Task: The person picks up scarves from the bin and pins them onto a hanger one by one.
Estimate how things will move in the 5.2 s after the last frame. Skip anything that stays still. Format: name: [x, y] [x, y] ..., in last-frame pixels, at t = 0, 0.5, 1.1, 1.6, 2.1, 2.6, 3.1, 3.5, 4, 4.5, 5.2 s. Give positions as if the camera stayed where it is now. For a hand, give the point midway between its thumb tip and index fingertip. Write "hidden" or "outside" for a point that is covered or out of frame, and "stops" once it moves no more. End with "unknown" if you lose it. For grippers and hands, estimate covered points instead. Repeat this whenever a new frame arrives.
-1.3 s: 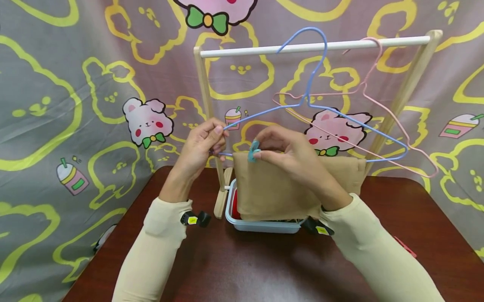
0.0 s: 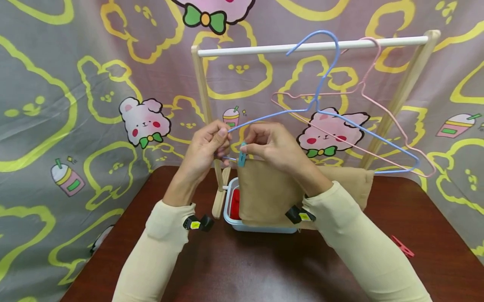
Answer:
blue wire hanger: [315, 108] [320, 112] [304, 107] [294, 105] stops
teal clothespin: [242, 156] [242, 157] [236, 153] [229, 153] [226, 153] stops
yellow clothespin: [372, 269] [372, 269] [372, 269] [372, 269] [372, 269] [372, 269] [372, 267] [371, 252] [362, 217] [359, 187] [354, 161]
left hand: [227, 134] [229, 133] [223, 134] [216, 134] [212, 134] stops
right hand: [243, 149] [242, 150] [260, 153] [338, 183] [367, 222] [373, 262] [375, 266] [375, 252] [367, 216] [364, 184] [361, 159]

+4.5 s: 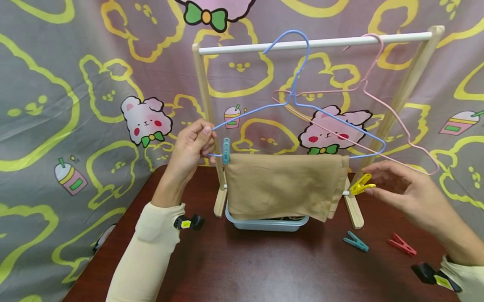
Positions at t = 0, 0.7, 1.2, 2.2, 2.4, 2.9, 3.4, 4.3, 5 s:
blue wire hanger: [291, 102] [292, 102] [294, 103] [295, 104] [293, 102] [292, 101] [290, 97] [284, 70] [281, 62]
tan scarf: [286, 186] [287, 186] [287, 187] [287, 187] [287, 186] [286, 185] [286, 185] [285, 167] [282, 151]
teal clothespin: [226, 151] [227, 150] [227, 151] [227, 151] [227, 150] [226, 149] [223, 148] [222, 129] [224, 113]
yellow clothespin: [361, 185] [355, 159] [355, 157] [351, 155] [351, 154] [349, 153] [351, 152] [347, 130] [336, 120]
left hand: [211, 131] [212, 131] [212, 131] [212, 132] [211, 131] [209, 130] [207, 128] [202, 114] [189, 124]
right hand: [366, 182] [363, 158] [364, 156] [354, 153] [367, 143] [371, 129] [361, 137] [362, 109] [349, 99]

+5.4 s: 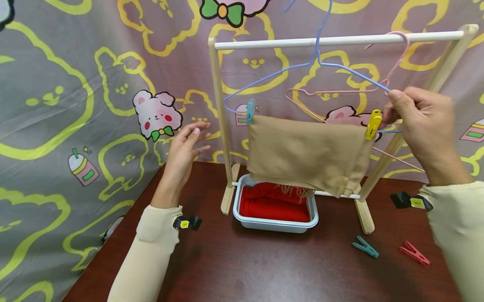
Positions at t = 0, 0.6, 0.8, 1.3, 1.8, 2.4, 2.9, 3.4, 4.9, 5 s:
blue wire hanger: [317, 62] [297, 66] [287, 70] [271, 83] [270, 84] [269, 87] [268, 90] stops
tan scarf: [309, 154] [296, 144] [286, 144] [274, 150] [274, 145] [271, 147] [271, 151] stops
teal clothespin: [250, 112] [249, 103] [242, 107] [233, 114] [233, 112] [232, 112] [233, 114] stops
yellow clothespin: [374, 125] [346, 124] [335, 125] [318, 130] [316, 127] [312, 134] [309, 144] [307, 149] stops
left hand: [202, 126] [227, 148] [240, 163] [246, 178] [251, 183] [261, 191] [257, 190] [255, 190] [263, 189] [263, 189]
right hand: [387, 103] [358, 105] [347, 108] [326, 117] [322, 117] [321, 123] [325, 145] [322, 173] [305, 208] [305, 208]

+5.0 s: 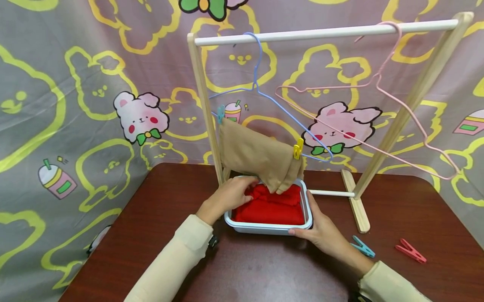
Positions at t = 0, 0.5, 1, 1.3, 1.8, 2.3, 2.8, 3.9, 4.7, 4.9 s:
light blue plastic bin: [268, 208] [269, 207] [269, 208] [268, 210] [269, 215] [271, 223] [272, 226] [273, 232] stops
red scarf: [268, 206] [268, 206] [269, 206] [268, 209] [270, 214] [272, 220] [272, 224] [271, 209] [257, 196] [253, 195]
left hand: [255, 191] [255, 194] [256, 193] [257, 193] [262, 202] [261, 211] [262, 213] [253, 175] [232, 155] [229, 155]
right hand: [299, 209] [298, 208] [298, 208] [298, 210] [298, 214] [301, 222] [303, 226] [301, 226] [319, 210] [335, 196]

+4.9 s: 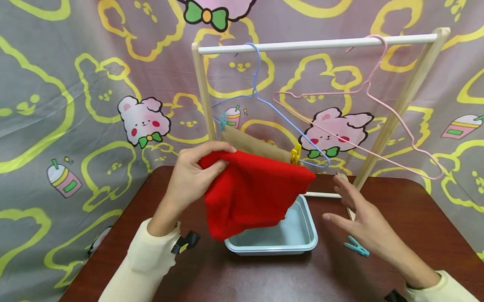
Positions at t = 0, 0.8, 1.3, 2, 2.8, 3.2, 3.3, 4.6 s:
red scarf: [253, 190] [249, 193] [250, 193] [251, 195] [253, 196] [253, 196] [253, 195] [263, 186]
pink wire hanger: [367, 90] [367, 90] [365, 90] [361, 91] [380, 79] [398, 77] [407, 75] [314, 140]
left hand: [230, 155] [228, 158] [228, 158] [230, 160] [237, 161] [238, 160] [238, 160] [238, 146]
right hand: [329, 196] [408, 130] [395, 147] [380, 152] [403, 143] [425, 147] [433, 149] [369, 192]

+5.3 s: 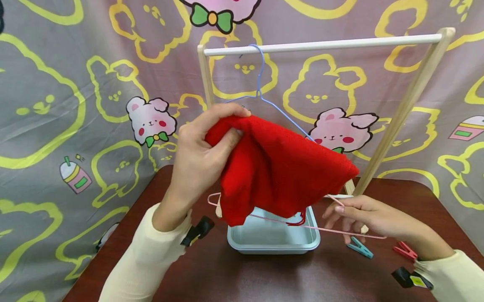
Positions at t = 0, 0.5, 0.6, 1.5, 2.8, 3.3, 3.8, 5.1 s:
red scarf: [276, 168] [278, 175] [278, 176] [272, 180] [272, 186] [269, 194] [271, 202] [274, 196]
pink wire hanger: [295, 224] [292, 225] [292, 225] [285, 151] [286, 146] [287, 155] [298, 144] [306, 111]
left hand: [244, 120] [256, 127] [256, 128] [255, 135] [254, 138] [259, 152] [269, 167] [253, 169]
right hand: [332, 216] [333, 216] [333, 216] [330, 211] [328, 210] [334, 205] [342, 199] [353, 174]

